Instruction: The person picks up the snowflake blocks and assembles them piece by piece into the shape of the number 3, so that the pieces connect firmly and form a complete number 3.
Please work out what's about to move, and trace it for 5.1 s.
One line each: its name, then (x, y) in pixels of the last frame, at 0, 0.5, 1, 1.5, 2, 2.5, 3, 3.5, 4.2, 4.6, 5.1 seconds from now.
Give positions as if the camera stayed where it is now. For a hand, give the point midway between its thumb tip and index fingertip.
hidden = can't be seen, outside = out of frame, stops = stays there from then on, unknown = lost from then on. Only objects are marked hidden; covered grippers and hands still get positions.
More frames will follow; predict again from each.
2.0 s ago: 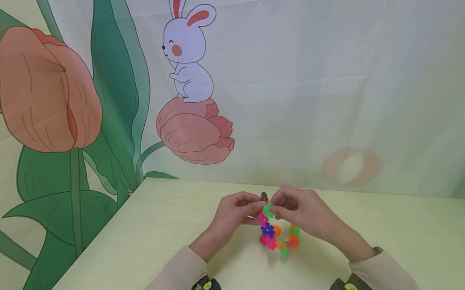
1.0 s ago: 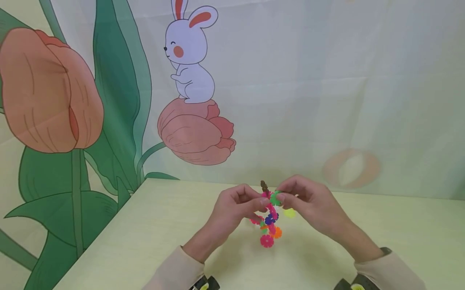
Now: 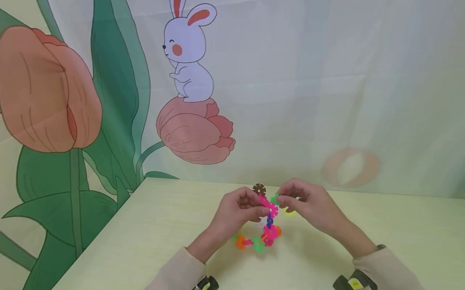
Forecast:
multicolored snowflake block chain: (270, 221) (263, 217) (262, 217) (262, 218) (273, 220) (260, 212) (260, 213) (261, 217) (258, 216) (252, 218) (251, 217)
green snowflake block: (276, 200) (279, 201) (278, 202) (277, 203) (276, 202) (274, 201) (275, 200) (276, 202) (271, 202) (267, 203) (268, 205)
left hand: (263, 203) (260, 199) (260, 199) (260, 199) (269, 201) (257, 195) (257, 196) (259, 197) (266, 200) (263, 201) (258, 200)
right hand: (274, 195) (277, 199) (276, 199) (276, 199) (269, 206) (273, 198) (274, 196) (273, 199) (270, 199) (271, 203) (270, 226)

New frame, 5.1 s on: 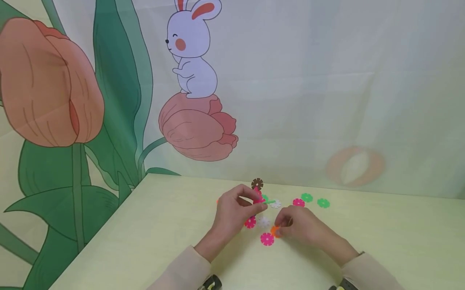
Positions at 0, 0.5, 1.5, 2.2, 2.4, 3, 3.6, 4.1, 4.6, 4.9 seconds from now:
multicolored snowflake block chain: (253, 214) (255, 215) (254, 210) (254, 210) (254, 210) (255, 210) (253, 212) (251, 209) (258, 208) (257, 203)
green snowflake block: (270, 203) (271, 201) (269, 197) (268, 197) (268, 197) (268, 198) (267, 201) (265, 200) (270, 198) (272, 193)
orange snowflake block: (275, 230) (277, 234) (282, 192) (279, 194) (279, 194) (279, 195) (277, 198) (275, 199) (280, 198) (282, 194)
left hand: (261, 198) (259, 195) (258, 193) (258, 193) (258, 193) (259, 195) (258, 197) (256, 195) (260, 196) (254, 190)
right hand: (272, 224) (273, 228) (281, 188) (279, 192) (279, 192) (280, 194) (278, 197) (274, 195) (278, 194) (280, 192)

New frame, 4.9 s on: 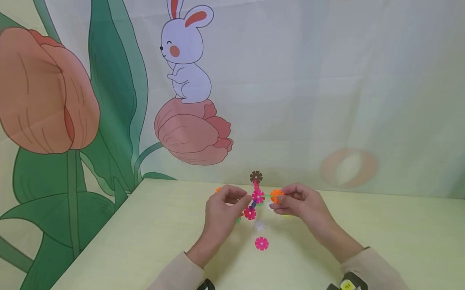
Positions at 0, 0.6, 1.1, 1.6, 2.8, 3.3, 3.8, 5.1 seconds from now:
multicolored snowflake block chain: (253, 205) (248, 215) (246, 210) (246, 209) (247, 210) (247, 212) (248, 212) (248, 220)
green snowflake block: (267, 196) (261, 205) (260, 201) (260, 199) (261, 201) (262, 202) (264, 203) (264, 220)
orange snowflake block: (277, 196) (271, 206) (270, 200) (270, 198) (272, 202) (273, 203) (274, 203) (274, 224)
pink snowflake block: (262, 243) (262, 243) (261, 243) (266, 223) (285, 195) (284, 196) (283, 197) (284, 221)
left hand: (249, 193) (251, 200) (250, 194) (250, 193) (251, 195) (253, 197) (254, 197) (256, 208)
right hand: (275, 194) (269, 207) (261, 236) (270, 217) (280, 193) (279, 195) (277, 194) (286, 206)

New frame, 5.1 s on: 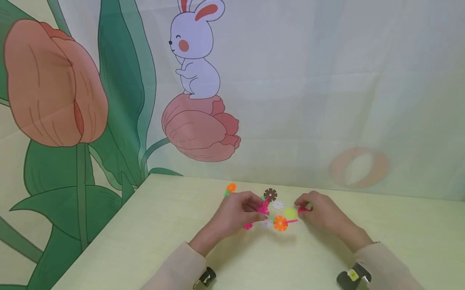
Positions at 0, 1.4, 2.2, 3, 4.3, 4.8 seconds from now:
multicolored snowflake block chain: (254, 218) (262, 239) (267, 223) (251, 212) (245, 198) (236, 192)
green snowflake block: (271, 218) (281, 243) (284, 231) (268, 218) (260, 204) (252, 198)
orange snowflake block: (280, 223) (290, 250) (292, 238) (276, 223) (263, 211) (258, 205)
pink snowflake block: (292, 221) (302, 250) (303, 239) (286, 223) (272, 214) (268, 208)
pink snowflake block: (302, 209) (294, 225) (298, 213) (291, 214) (286, 222) (281, 208)
left hand: (262, 207) (269, 219) (272, 232) (274, 219) (263, 207) (259, 203)
right hand: (292, 205) (279, 215) (284, 205) (278, 202) (276, 214) (277, 200)

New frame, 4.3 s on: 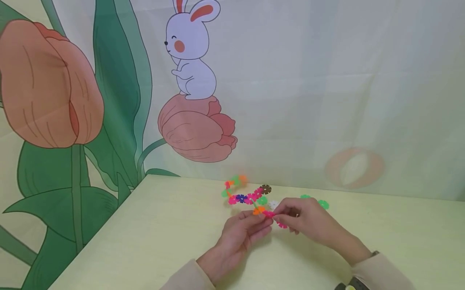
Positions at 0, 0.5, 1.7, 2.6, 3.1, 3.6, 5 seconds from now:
multicolored snowflake block chain: (241, 198) (232, 192) (231, 194) (237, 185) (238, 193) (238, 206) (253, 194)
green snowflake block: (256, 205) (248, 199) (249, 199) (252, 194) (251, 201) (250, 211) (260, 208)
pink snowflake block: (268, 214) (264, 208) (264, 207) (265, 208) (265, 213) (263, 220) (268, 225)
pink snowflake block: (282, 222) (277, 208) (275, 208) (274, 211) (274, 217) (274, 224) (276, 233)
left hand: (260, 207) (255, 203) (256, 204) (258, 202) (258, 206) (264, 216) (267, 223)
right hand: (272, 214) (273, 200) (274, 201) (272, 205) (271, 208) (270, 215) (284, 208)

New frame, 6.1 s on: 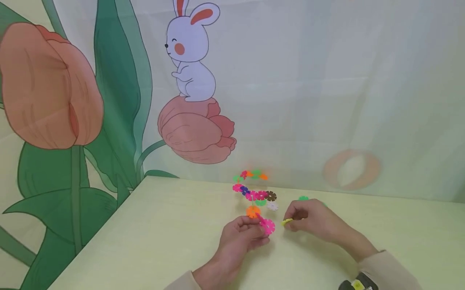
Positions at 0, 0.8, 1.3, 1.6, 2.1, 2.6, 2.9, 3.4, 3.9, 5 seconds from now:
multicolored snowflake block chain: (245, 191) (235, 194) (235, 198) (236, 198) (231, 206) (222, 204) (224, 207) (226, 199) (240, 198) (239, 200)
orange snowflake block: (253, 212) (246, 213) (247, 216) (247, 215) (242, 219) (226, 220) (226, 223) (232, 220) (247, 218) (247, 219)
pink snowflake block: (260, 219) (254, 217) (255, 221) (254, 220) (249, 221) (232, 223) (231, 227) (237, 224) (252, 224) (252, 224)
pink snowflake block: (267, 226) (262, 223) (263, 225) (262, 224) (257, 224) (239, 227) (238, 231) (244, 229) (259, 230) (260, 229)
yellow snowflake block: (287, 221) (271, 222) (272, 224) (271, 221) (266, 220) (247, 228) (248, 234) (254, 233) (271, 234) (272, 233)
green snowflake block: (321, 206) (321, 206) (321, 206) (321, 206) (321, 206) (321, 206) (321, 206) (314, 214) (296, 227) (283, 235)
left hand: (260, 218) (256, 216) (257, 220) (257, 219) (256, 218) (240, 223) (241, 228) (244, 226) (256, 227) (259, 228)
right hand: (281, 219) (270, 219) (270, 220) (269, 220) (265, 217) (307, 194) (310, 198) (305, 206) (292, 218) (282, 226)

